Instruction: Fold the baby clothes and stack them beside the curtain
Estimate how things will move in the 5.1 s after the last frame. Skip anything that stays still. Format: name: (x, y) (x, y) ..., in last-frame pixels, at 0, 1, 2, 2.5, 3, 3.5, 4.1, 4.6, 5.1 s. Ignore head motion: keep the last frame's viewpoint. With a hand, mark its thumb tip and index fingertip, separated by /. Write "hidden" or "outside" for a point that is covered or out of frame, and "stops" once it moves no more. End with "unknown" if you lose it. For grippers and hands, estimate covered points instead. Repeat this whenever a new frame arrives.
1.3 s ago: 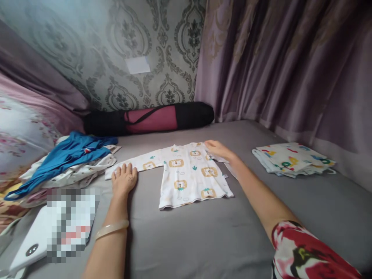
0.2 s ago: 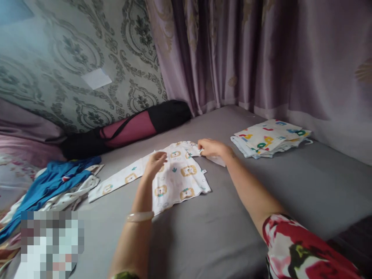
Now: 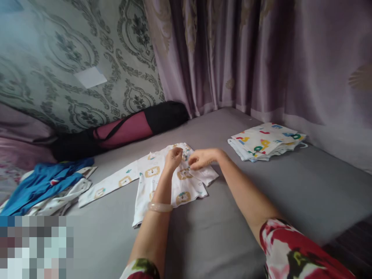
left hand: (181, 151)/(183, 150) (181, 157)/(183, 152) (181, 151)/(185, 147) (189, 151)/(185, 145) (190, 152)/(185, 145) (190, 152)/(186, 145) (193, 163)/(192, 158) (209, 197)/(204, 190) (203, 185)/(204, 189)
right hand: (193, 168)/(192, 168) (214, 142)/(217, 141) (224, 136)/(224, 124) (229, 138)/(223, 136) (198, 144)/(197, 138) (199, 146)/(199, 140) (209, 141)/(210, 136) (195, 157)/(192, 158) (195, 151)/(192, 154)

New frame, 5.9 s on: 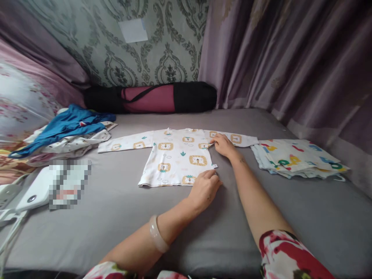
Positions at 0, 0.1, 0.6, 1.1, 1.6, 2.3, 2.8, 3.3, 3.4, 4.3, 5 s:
left hand: (222, 182)/(219, 186) (223, 184)/(220, 188) (222, 186)/(219, 191) (220, 190)/(219, 190) (219, 192)/(218, 191) (148, 164)/(146, 166) (150, 170)/(150, 170) (148, 161)/(153, 163) (143, 163)/(148, 159) (141, 172)/(145, 158) (141, 178)/(147, 167)
right hand: (218, 143)/(210, 144) (214, 142)/(206, 139) (188, 150)/(187, 142) (188, 136)/(192, 130) (190, 155)/(190, 146) (197, 192)/(190, 177) (181, 169)/(180, 156) (157, 146)/(158, 148) (152, 143)/(153, 145) (148, 140)/(146, 141) (152, 144)/(155, 136)

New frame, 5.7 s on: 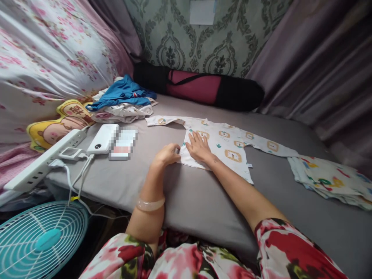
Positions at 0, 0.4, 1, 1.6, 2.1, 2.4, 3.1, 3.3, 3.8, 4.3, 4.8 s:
left hand: (179, 158)/(181, 151) (179, 144)/(178, 140) (196, 152)/(200, 146) (204, 159)/(196, 145) (205, 161)/(197, 146) (205, 163)/(197, 147) (204, 163)/(197, 147) (204, 163)/(196, 147) (209, 155)/(201, 151) (239, 135)/(242, 135) (245, 140)/(246, 136)
right hand: (186, 143)/(189, 134) (178, 161)/(179, 149) (200, 150)/(202, 141) (225, 161)/(227, 151) (236, 171)/(240, 162) (244, 177)/(235, 175) (239, 144)/(238, 147) (266, 135)/(261, 138) (285, 150)/(290, 150) unknown

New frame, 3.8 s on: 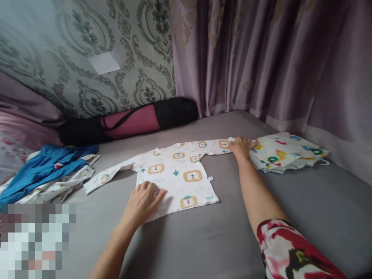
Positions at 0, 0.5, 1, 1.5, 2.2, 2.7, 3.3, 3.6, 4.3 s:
left hand: (164, 192)/(158, 188) (189, 150)/(193, 148) (198, 151)/(198, 147) (205, 154)/(198, 145) (203, 153)/(196, 140) (166, 146)/(172, 149) (173, 156)/(172, 155) (171, 163)/(169, 157) unknown

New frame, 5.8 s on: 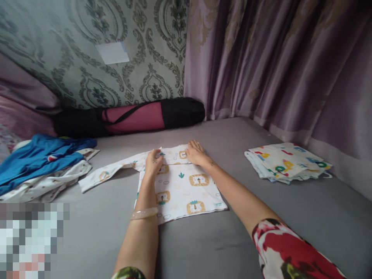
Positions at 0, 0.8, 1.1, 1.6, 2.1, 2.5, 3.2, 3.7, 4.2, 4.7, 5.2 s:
right hand: (187, 149)/(189, 144) (183, 151)/(192, 143) (183, 151)/(192, 143) (189, 150)/(194, 143) (199, 138)/(199, 138) (203, 160)/(205, 160) (206, 161)/(206, 161) (200, 154)/(198, 148) (186, 153)/(191, 145) (177, 155)/(181, 146) (176, 157)/(179, 148)

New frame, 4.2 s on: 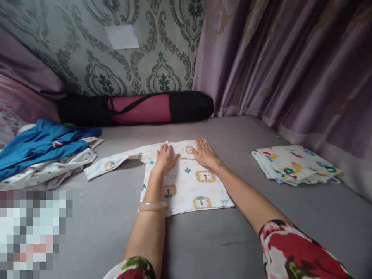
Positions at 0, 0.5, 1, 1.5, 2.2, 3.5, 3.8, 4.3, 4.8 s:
left hand: (178, 155)/(173, 148) (170, 154)/(166, 147) (163, 154)/(163, 148) (154, 147)/(156, 143) (158, 146)/(159, 144) (174, 152)/(170, 145) (173, 151)/(171, 148) (174, 163)/(167, 152) (188, 199)/(185, 180)
right hand: (193, 149)/(198, 141) (184, 150)/(188, 141) (183, 152)/(185, 143) (161, 154)/(161, 143) (159, 157)/(159, 145) (197, 151)/(200, 142) (202, 162)/(202, 151) (221, 197)/(214, 177) (196, 184)/(193, 170)

